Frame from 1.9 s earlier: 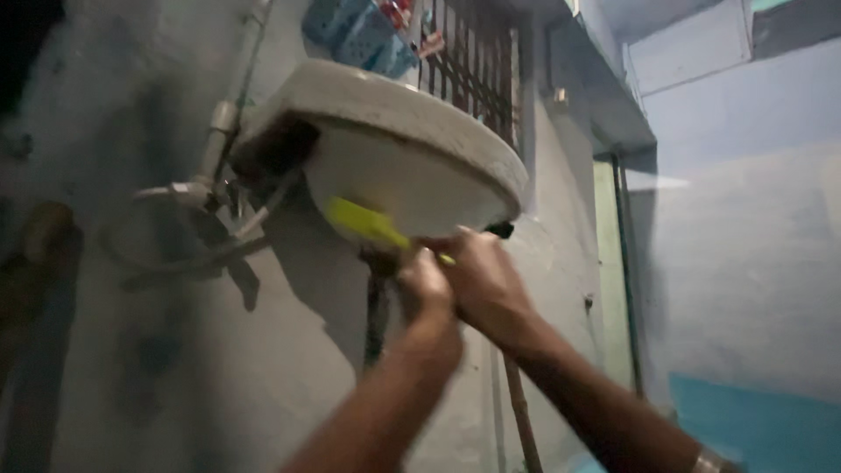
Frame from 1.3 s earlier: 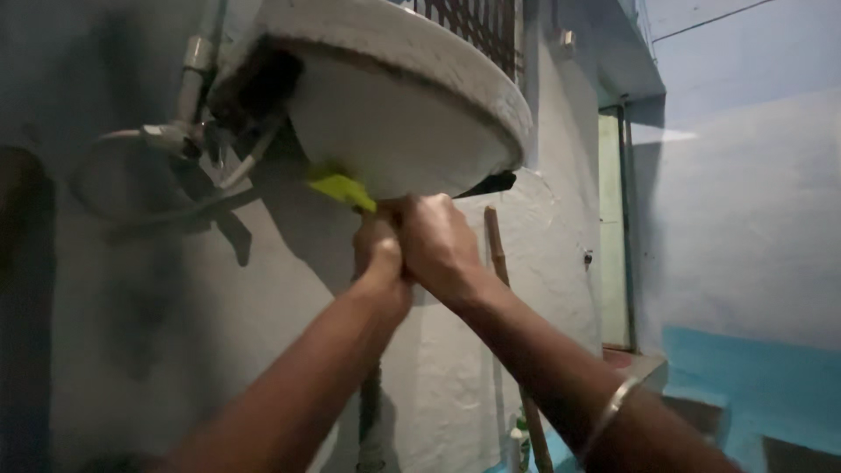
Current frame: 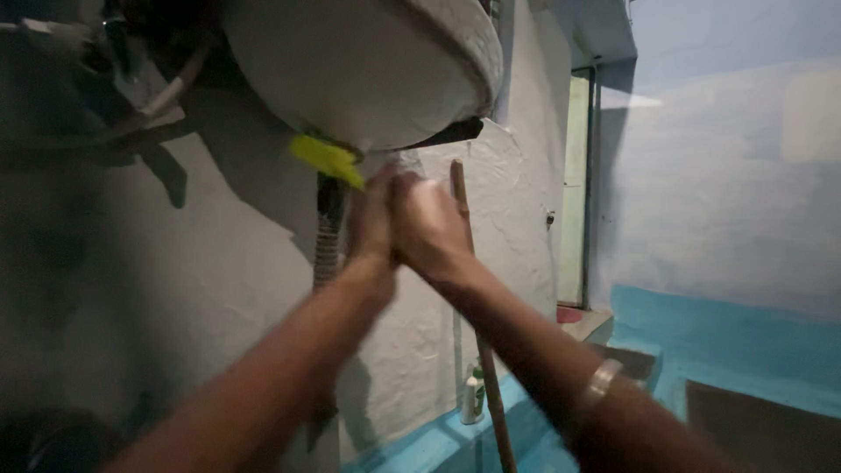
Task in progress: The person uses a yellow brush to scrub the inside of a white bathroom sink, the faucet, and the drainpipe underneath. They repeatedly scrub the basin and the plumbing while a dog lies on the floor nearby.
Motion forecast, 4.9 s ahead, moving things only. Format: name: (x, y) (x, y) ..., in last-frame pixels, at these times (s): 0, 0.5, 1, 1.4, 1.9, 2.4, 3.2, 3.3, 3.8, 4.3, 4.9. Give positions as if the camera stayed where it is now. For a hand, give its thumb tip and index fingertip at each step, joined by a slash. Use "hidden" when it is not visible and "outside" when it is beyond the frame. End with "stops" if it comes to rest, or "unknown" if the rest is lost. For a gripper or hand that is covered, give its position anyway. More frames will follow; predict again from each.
yellow scrub brush: (342, 167) (336, 181) (362, 183) (342, 172) (345, 101) (430, 131) (358, 73) (375, 82) (396, 146) (372, 157) (330, 254)
left hand: (386, 168)/(388, 191) (356, 205)/(377, 213) (393, 210)/(396, 211) (390, 203)/(392, 206) (404, 161)/(353, 135) (449, 207)/(420, 160) (360, 169)/(353, 132) (373, 187)/(370, 162) (390, 222)/(379, 182) (373, 204)/(370, 215) (354, 313)/(342, 275)
right hand: (390, 188)/(389, 192) (371, 222)/(366, 225) (405, 233)/(401, 223) (385, 239)/(398, 240) (389, 216)/(400, 216) (431, 216)/(428, 220) (350, 178)/(354, 152) (354, 185)/(345, 174) (361, 220)/(346, 203) (335, 209)/(336, 200) (343, 323)/(358, 277)

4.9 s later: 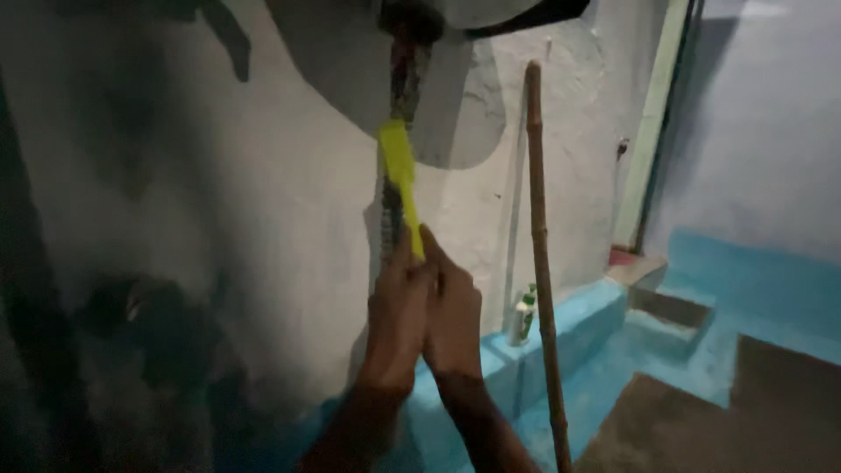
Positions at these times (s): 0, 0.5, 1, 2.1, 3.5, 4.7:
yellow scrub brush: (405, 188) (408, 279) (395, 294) (370, 329) (407, 318) (394, 330)
left hand: (429, 250)/(415, 213) (436, 361)/(416, 327) (419, 391)/(408, 361) (410, 388)/(404, 360) (418, 400)/(399, 356) (420, 404)/(411, 371)
right hand: (414, 261)/(429, 217) (416, 373)/(429, 325) (414, 398)/(418, 355) (402, 396)/(398, 359) (419, 410)/(426, 365) (412, 408)/(415, 361)

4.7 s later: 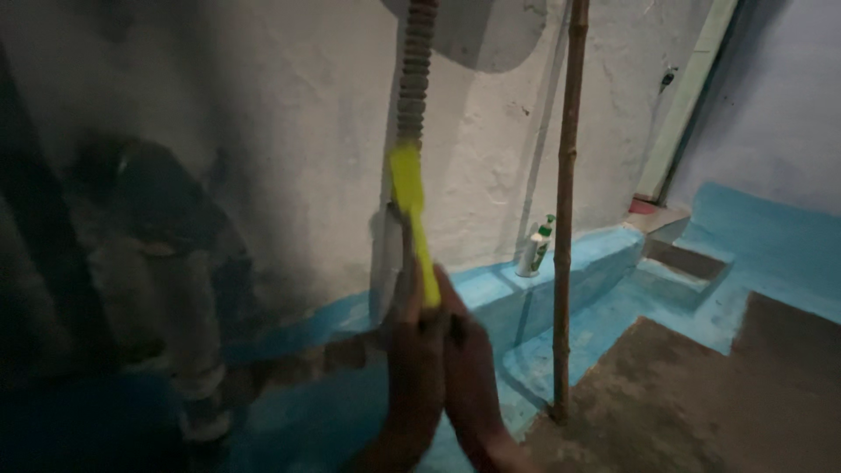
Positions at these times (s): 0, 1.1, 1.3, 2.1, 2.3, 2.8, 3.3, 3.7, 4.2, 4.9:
yellow scrub brush: (415, 221) (422, 175) (384, 257) (416, 217) (419, 208) (425, 184) (412, 196) (425, 183) (446, 172) (453, 148)
left hand: (437, 295)/(429, 266) (448, 274)/(421, 243) (428, 299)/(409, 280) (459, 279)/(422, 262) (459, 271)/(427, 247) (467, 255)/(438, 234) (457, 264)/(436, 257) (467, 242)/(451, 216) (481, 219)/(474, 202) (468, 176)/(508, 179)
right hand: (429, 297)/(435, 256) (438, 277)/(441, 227) (426, 309)/(415, 267) (457, 294)/(453, 254) (450, 284)/(449, 246) (456, 264)/(448, 223) (450, 283)/(445, 243) (465, 266)/(459, 221) (472, 241)/(472, 211) (484, 204)/(480, 187)

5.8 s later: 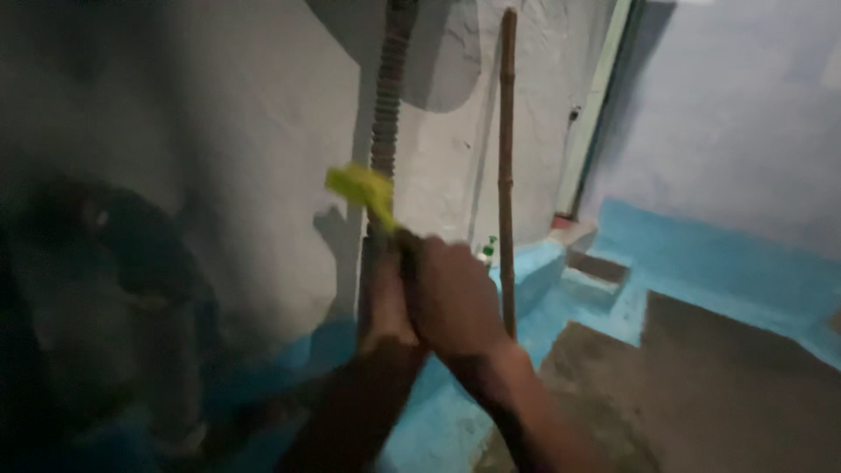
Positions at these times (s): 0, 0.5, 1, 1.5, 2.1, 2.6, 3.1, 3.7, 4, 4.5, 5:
yellow scrub brush: (376, 205) (367, 220) (362, 214) (369, 176) (410, 179) (410, 125) (408, 94) (414, 83) (412, 46) (398, 60) (409, 3)
left hand: (389, 243)/(419, 236) (385, 262)/(426, 258) (379, 251)/(413, 249) (395, 222)/(430, 225) (420, 233)/(450, 239) (429, 169)/(470, 172) (459, 120)/(451, 115) (487, 89)/(461, 88) (435, 77)/(464, 66) (440, 62)/(462, 74) (452, 9)/(458, 27)
right hand: (408, 256)/(400, 239) (405, 274)/(387, 251) (402, 271)/(385, 248) (416, 262)/(401, 231) (433, 256)/(427, 223) (440, 196)/(437, 184) (434, 165)/(435, 152) (448, 126)/(450, 113) (445, 105)/(440, 96) (449, 172)/(453, 127) (436, 127)/(453, 100)

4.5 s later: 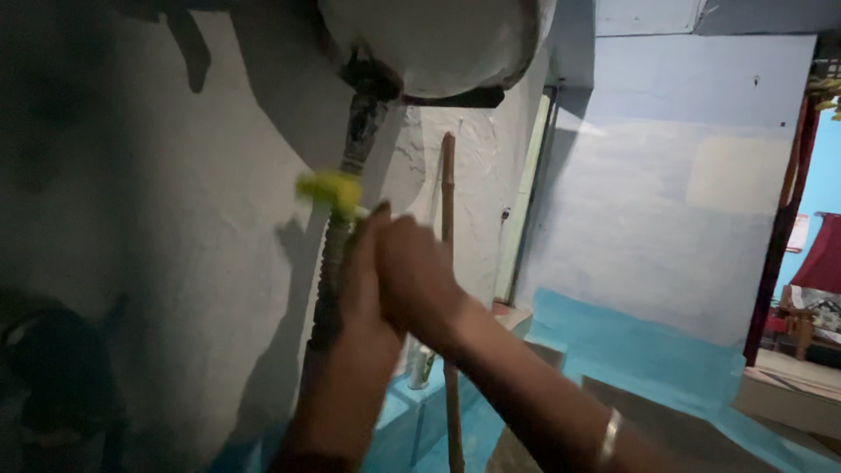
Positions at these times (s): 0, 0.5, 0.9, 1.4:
yellow scrub brush: (344, 200) (355, 159) (382, 144) (380, 149)
left hand: (380, 209)/(399, 211) (390, 173)/(396, 176) (430, 202)/(403, 193) (479, 215)/(420, 216)
right hand: (389, 292)/(392, 252) (377, 251)/(391, 229) (392, 206)/(396, 171) (403, 198)/(400, 189)

